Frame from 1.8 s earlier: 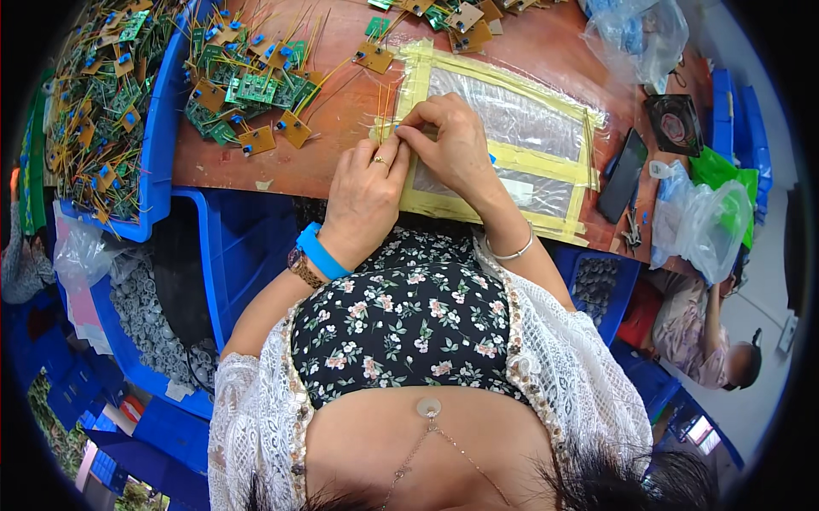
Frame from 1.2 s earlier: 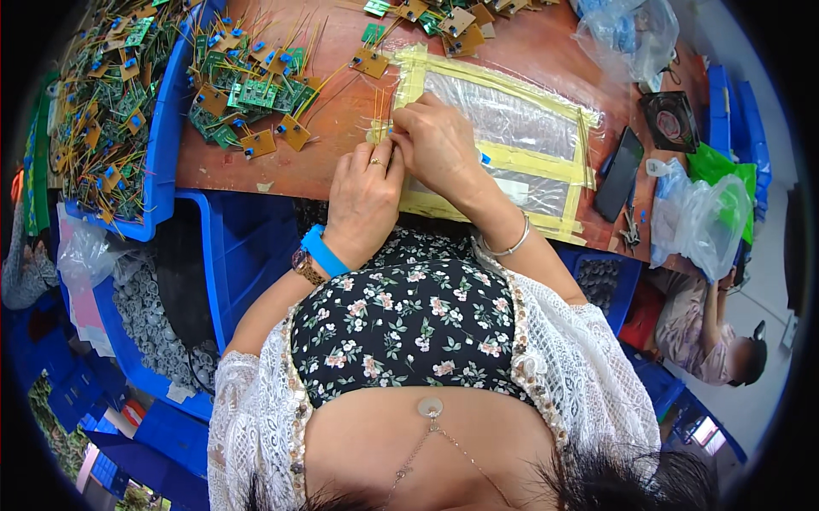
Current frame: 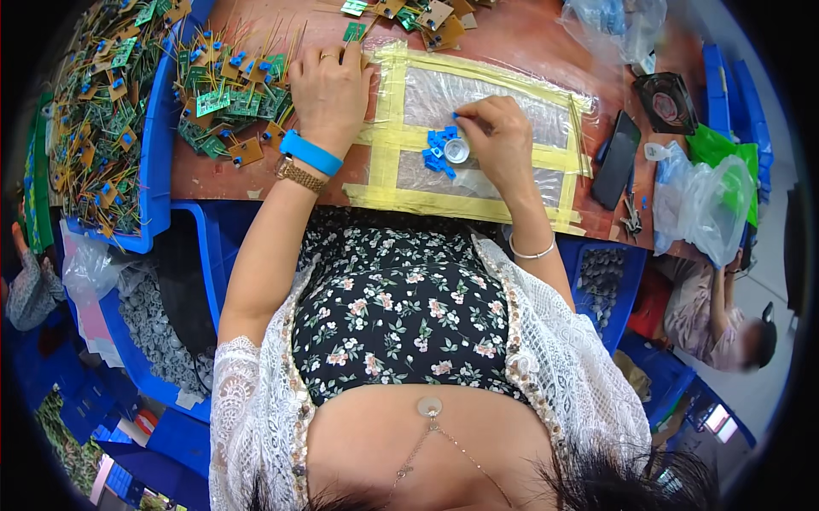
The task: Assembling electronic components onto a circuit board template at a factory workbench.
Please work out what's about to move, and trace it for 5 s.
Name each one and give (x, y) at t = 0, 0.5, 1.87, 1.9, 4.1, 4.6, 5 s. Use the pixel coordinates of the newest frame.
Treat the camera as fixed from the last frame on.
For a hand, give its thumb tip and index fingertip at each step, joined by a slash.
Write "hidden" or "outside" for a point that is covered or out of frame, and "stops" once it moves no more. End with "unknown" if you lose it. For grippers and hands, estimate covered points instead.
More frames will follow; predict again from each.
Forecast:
wired brown and green circuit board pair: (351, 59) (359, 56) (371, 130) (370, 130) hidden hidden (308, 71)
wired brown and green circuit board pair: hidden (351, 7) (351, 7) (351, 7) (351, 7) (367, 22) (373, 121)
small blue plastic cap: (454, 115) (426, 106) (369, 123) (368, 123) hidden hidden (309, 66)
left hand: (369, 70)/(357, 50) (366, 90)/(372, 64) (385, 176)/(388, 146) (385, 177)/(388, 147) (344, 46)/(351, 22) (347, 38)/(361, 25) (364, 123)/(378, 115)
right hand: (464, 120)/(465, 111) (436, 108)/(439, 104) (381, 124)/(390, 119) (381, 124)/(390, 120) (423, 127)/(420, 115) (428, 121)/(425, 109) (409, 128)/(411, 120)

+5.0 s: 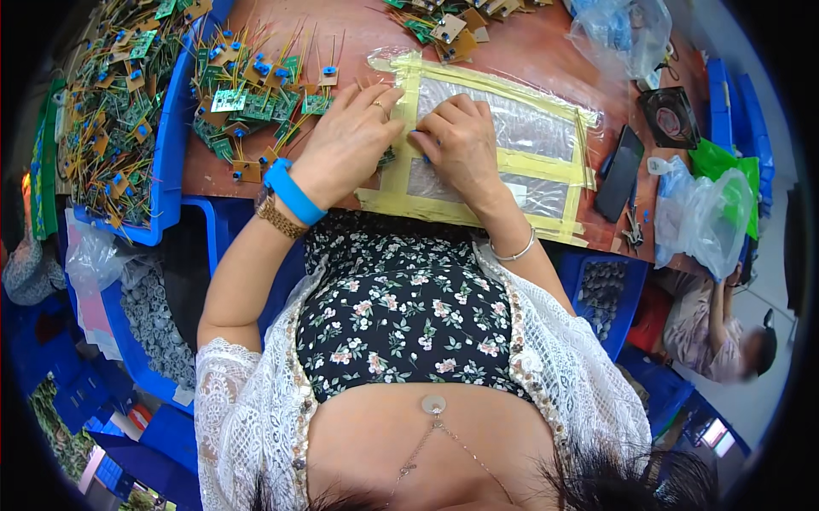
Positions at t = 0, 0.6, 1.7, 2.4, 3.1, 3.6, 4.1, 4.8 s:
wired brown and green circuit board pair: (388, 128) (394, 129) (388, 135) (304, 80) hidden hidden hidden hidden
wired brown and green circuit board pair: hidden hidden hidden hidden hidden (401, 83) (388, 122) (385, 157)
small blue plastic cap: (425, 126) (421, 135) (389, 130) (306, 75) hidden hidden hidden hidden
left hand: (379, 130)/(393, 122) (390, 172)/(395, 143) (390, 182)/(398, 149) (304, 129)/(315, 89) (447, 54)/(452, 19) (402, 92)/(406, 74) (368, 130)/(376, 116) (383, 161)/(378, 127)
right hand: (421, 136)/(424, 129) (425, 139)/(429, 135) (398, 132)/(405, 129) (447, 111)/(449, 103) (427, 126)/(423, 113) (407, 135)/(407, 129) (424, 146)/(414, 138) (413, 145)/(417, 140)

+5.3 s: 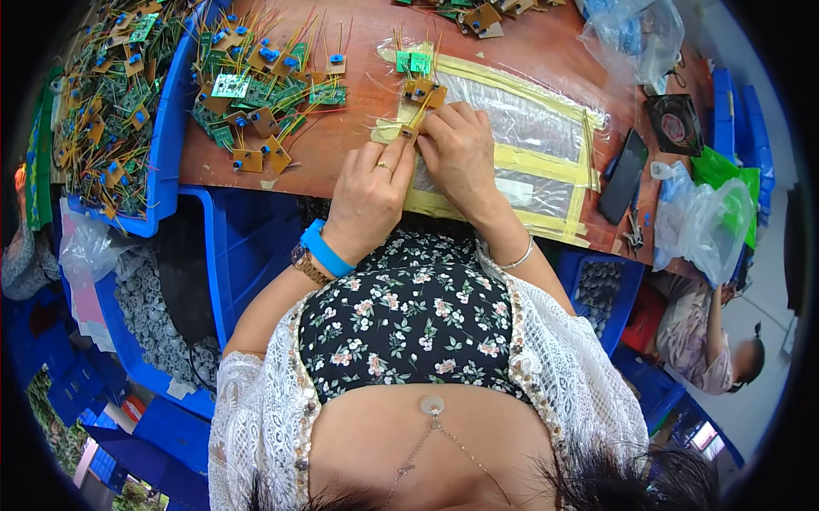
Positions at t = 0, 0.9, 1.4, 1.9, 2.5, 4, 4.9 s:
wired brown and green circuit board pair: (430, 93) (430, 93) (430, 93) (430, 93) (430, 93) (396, 132) (400, 133)
small blue plastic cap: hidden hidden hidden hidden (445, 116) (395, 125) (401, 129)
left hand: (405, 177)/(409, 143) (411, 179)/(404, 147) (411, 178)/(405, 154) (410, 176)/(407, 153) (292, 77)/(278, 38) (397, 175)/(402, 157) (392, 172)/(400, 153)
right hand: (421, 136)/(425, 132) (406, 136)/(415, 133) (404, 137)/(412, 135) (413, 137)/(420, 137) (455, 123)/(460, 116) (404, 125)/(410, 121) (417, 127)/(420, 117)

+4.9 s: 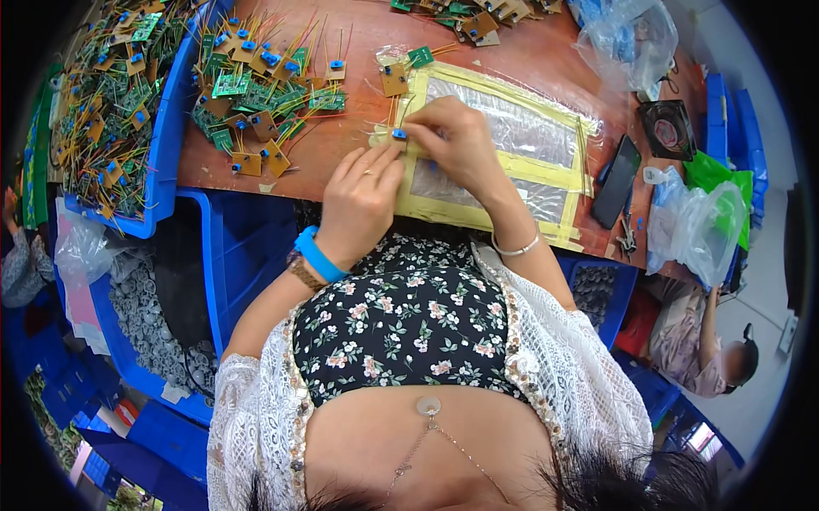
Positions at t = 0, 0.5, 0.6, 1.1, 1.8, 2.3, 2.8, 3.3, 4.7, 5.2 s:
wired brown and green circuit board pair: (394, 79) (394, 79) (390, 82) (395, 102) (400, 134) (393, 133) (394, 135) (373, 120) hidden hidden
wired brown and green circuit board pair: hidden hidden hidden hidden hidden hidden hidden hidden (431, 59) (372, 39)
small blue plastic cap: hidden hidden hidden (420, 133) (405, 130) (394, 129) (384, 124) (372, 119) hidden hidden
small blue plastic cap: hidden hidden hidden hidden hidden hidden hidden (443, 118) (434, 118) (427, 129)
left hand: (390, 176)/(397, 158) (359, 89)/(358, 53) (384, 92)/(385, 61) (388, 137)/(401, 109) (391, 176)/(402, 144) (394, 175)/(400, 144) (396, 174)/(399, 145) (348, 148)/(360, 115) (430, 62)/(451, 44) (382, 46)/(396, 26)
right hand: (414, 133)/(418, 123) (437, 153)/(436, 144) (436, 145)/(435, 136) (436, 148)/(428, 140) (421, 133)/(429, 133) (402, 128)/(412, 125) (403, 132)/(409, 131) (444, 127)/(450, 113) (439, 126)/(437, 113) (441, 117)/(447, 117)

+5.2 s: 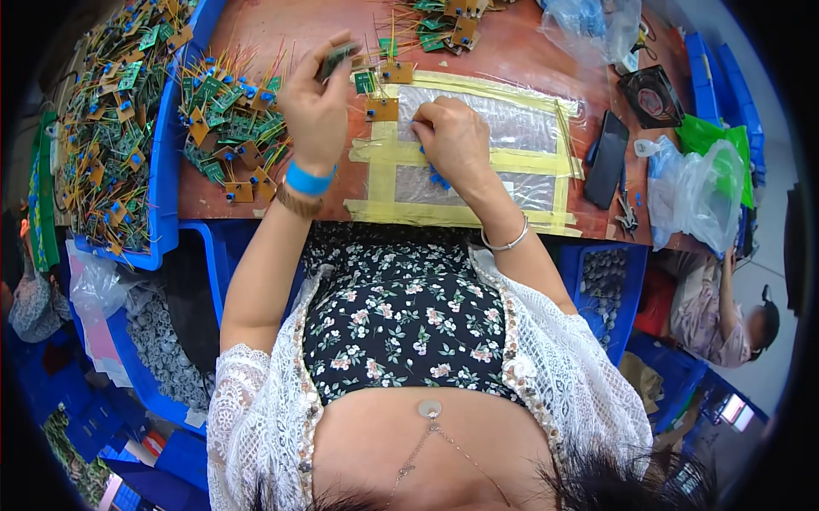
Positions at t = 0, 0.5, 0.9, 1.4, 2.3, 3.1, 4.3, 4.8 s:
wired brown and green circuit board pair: (337, 59) (364, 196) (350, 186) (368, 161) (368, 164) hidden hidden hidden
wired brown and green circuit board pair: (381, 110) (381, 110) (381, 110) (381, 110) (381, 110) (381, 110) (369, 162) (364, 163)
small blue plastic cap: (407, 137) (401, 150) (396, 150) (386, 151) hidden hidden hidden hidden
small blue plastic cap: hidden hidden hidden hidden hidden (426, 128) (369, 157) (362, 158)
left hand: (347, 64)/(357, 43) (375, 214)/(386, 171) (368, 194)/(353, 177) (363, 201)/(371, 180) (371, 206)/(375, 183) (342, 125)/(334, 95) (370, 203)/(372, 181) (373, 204)/(374, 181)
right hand: (419, 124)/(425, 122) (413, 152)/(413, 143) (403, 152)/(406, 146) (393, 154)/(400, 152) (372, 159)/(385, 156) (432, 127)/(435, 120) (380, 158)/(385, 152) (369, 158)/(377, 155)

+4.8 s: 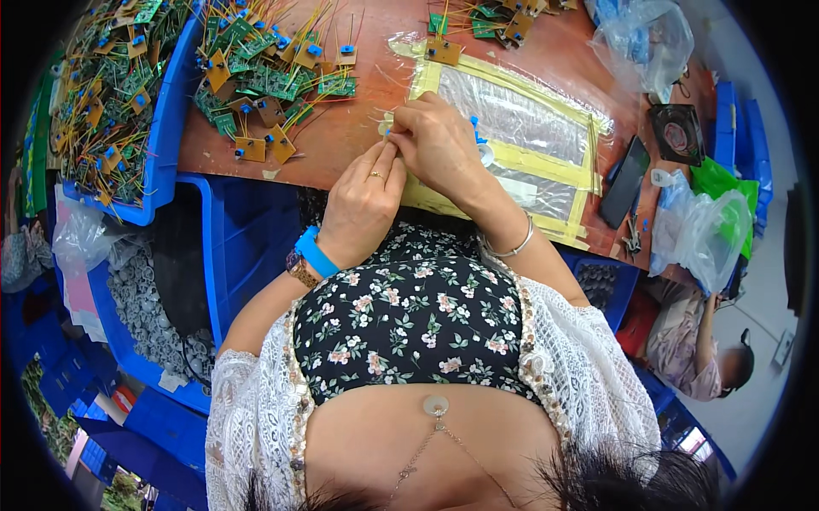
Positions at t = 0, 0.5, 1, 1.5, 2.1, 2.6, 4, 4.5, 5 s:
wired brown and green circuit board pair: (389, 138) (394, 137) (312, 45) hidden hidden hidden hidden hidden hidden
wired brown and green circuit board pair: (444, 52) (444, 52) (444, 52) (447, 49) (403, 56) (427, 58) (402, 129) (404, 131) hidden
small blue plastic cap: (388, 133) (394, 132) (319, 37) hidden hidden hidden hidden hidden hidden
small blue plastic cap: hidden hidden hidden (454, 106) hidden hidden (404, 125) (406, 125) hidden
left hand: (392, 183)/(397, 159) (396, 177)/(398, 152) (311, 92)/(320, 55) (444, 60)/(432, 37) (425, 66)/(399, 53) (437, 81)/(438, 60) (400, 177)/(411, 142) (403, 177)/(411, 142) (290, 84)/(303, 36)
right hand: (395, 134)/(404, 132) (402, 133)/(409, 132) (476, 117)/(475, 106) (467, 111)/(470, 101) (453, 106)/(460, 101) (453, 109)/(457, 101) (414, 127)/(419, 121) (414, 128)/(423, 124) (479, 169)/(470, 129)

